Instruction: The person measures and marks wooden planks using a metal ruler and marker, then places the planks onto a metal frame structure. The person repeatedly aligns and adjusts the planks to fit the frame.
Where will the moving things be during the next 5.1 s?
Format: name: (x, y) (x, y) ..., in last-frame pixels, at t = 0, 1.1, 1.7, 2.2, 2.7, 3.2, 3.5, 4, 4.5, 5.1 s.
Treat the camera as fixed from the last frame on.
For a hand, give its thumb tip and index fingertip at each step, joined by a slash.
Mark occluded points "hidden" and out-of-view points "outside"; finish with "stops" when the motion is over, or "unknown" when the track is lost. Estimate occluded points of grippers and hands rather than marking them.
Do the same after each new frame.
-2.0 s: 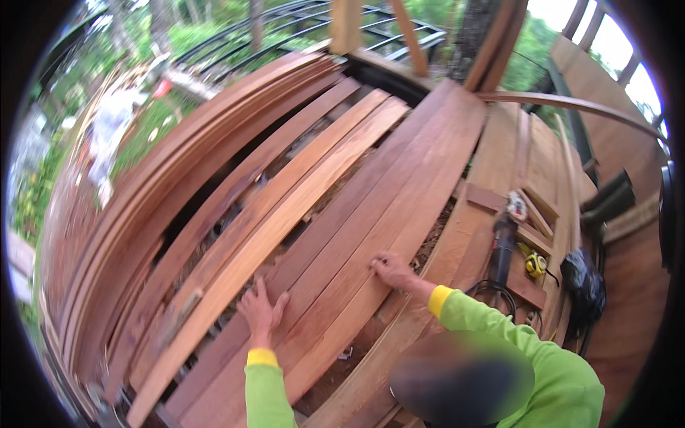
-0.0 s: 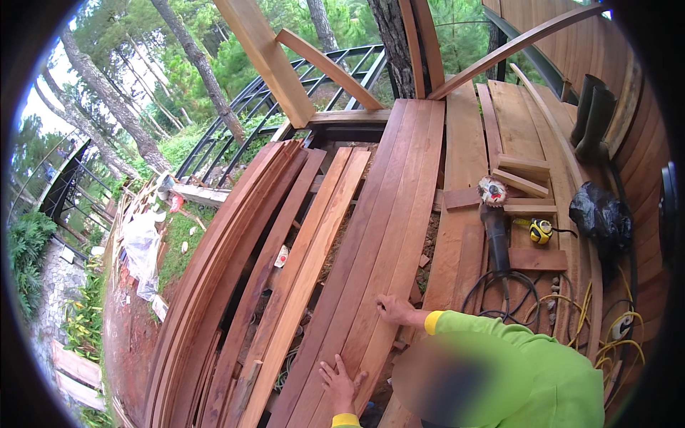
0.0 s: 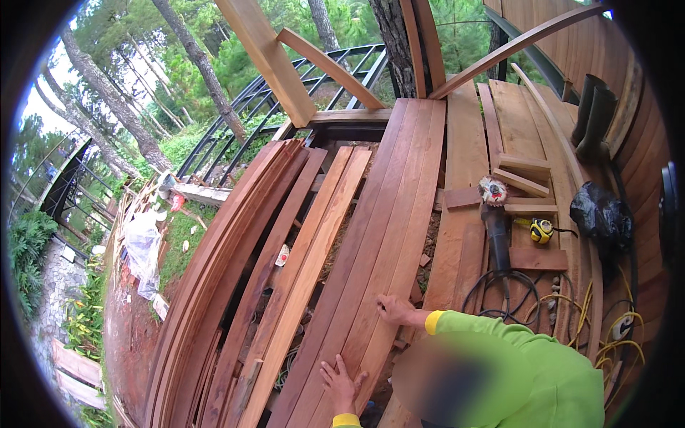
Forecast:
black marker: (380, 306) hidden (391, 286) (392, 285) (391, 294) (395, 287) (393, 289) (377, 292) (336, 340) hidden
left hand: (369, 373)/(337, 357) (372, 378)/(346, 364) (378, 370)/(348, 359) (375, 373)/(347, 361) (375, 373)/(347, 361) (290, 411)/(278, 403) outside outside outside outside
right hand: (380, 307)/(380, 303) (392, 308)/(388, 304) (394, 289)/(385, 285) (395, 291)/(385, 285) (396, 297)/(384, 290) (397, 292)/(384, 288) (399, 291)/(387, 287) (377, 295)/(369, 295) (337, 343)/(329, 342) (325, 391)/(316, 392)

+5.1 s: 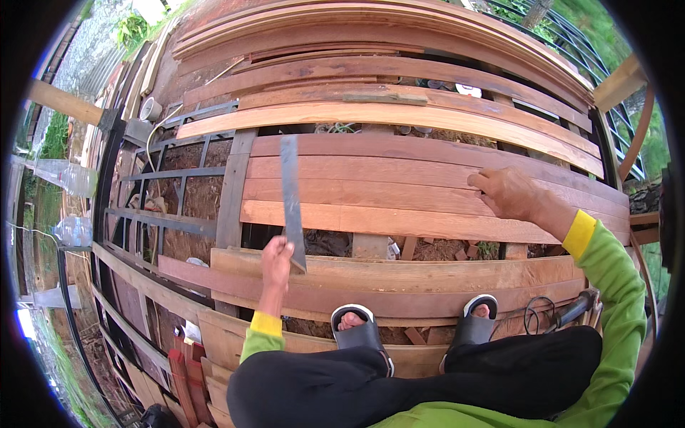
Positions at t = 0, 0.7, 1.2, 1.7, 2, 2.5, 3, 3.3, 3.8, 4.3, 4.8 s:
metal try square ruler: (292, 205) (328, 174) (336, 170) (334, 181) (333, 180) (339, 190) (339, 190) (339, 188) (339, 186) (338, 187) (333, 191)
left hand: (289, 246)/(290, 243) (332, 207)/(324, 188) (340, 211)/(328, 190) (334, 247)/(314, 220) (337, 237)/(313, 219) (343, 250)/(322, 233) (343, 245)/(325, 222) (343, 249)/(327, 228) stops
right hand: (484, 196)/(478, 185) (431, 230)/(427, 223) (419, 237)/(416, 230) (417, 236)/(416, 229) (416, 237)/(414, 231) (416, 242)/(414, 235) (383, 221)/(384, 218) (352, 202)/(350, 191) (343, 202)/(342, 182) (343, 195)/(344, 183) (612, 311)/(611, 286)

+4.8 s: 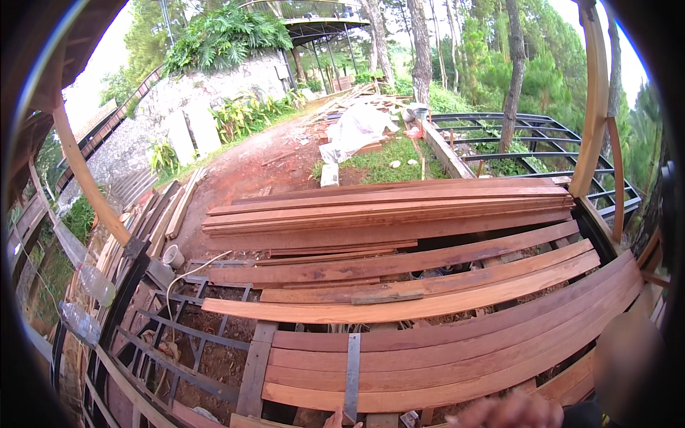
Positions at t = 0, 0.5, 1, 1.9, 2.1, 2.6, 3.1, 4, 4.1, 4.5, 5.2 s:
black marker: hidden hidden hidden hidden hidden (424, 424) (401, 415) (385, 405) (380, 399) (377, 393) (374, 399)

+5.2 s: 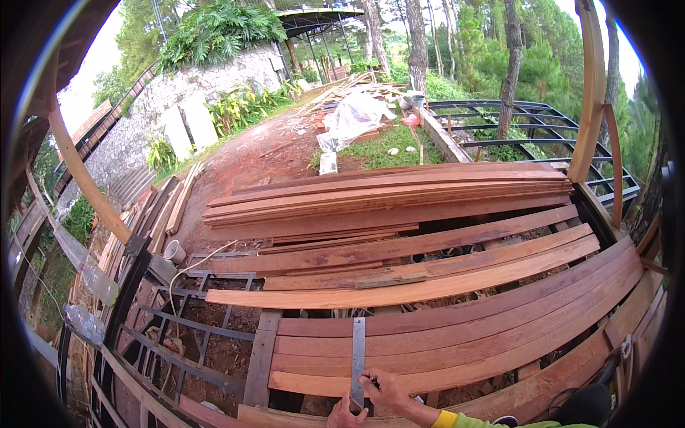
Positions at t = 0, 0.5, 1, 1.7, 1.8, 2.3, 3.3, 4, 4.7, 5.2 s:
black marker: (376, 383) (375, 383) (374, 383) (374, 385) (373, 386) (374, 385) (377, 385) (378, 385) (388, 381) (400, 376)
right hand: (361, 380)/(360, 376) (360, 382)/(362, 380) (361, 381)/(363, 378) (359, 386)/(362, 385) (360, 385)/(363, 385) (361, 385)/(364, 385) (366, 383)/(367, 384) (366, 382)/(368, 385) (382, 381)/(384, 379) (395, 377)/(400, 364)

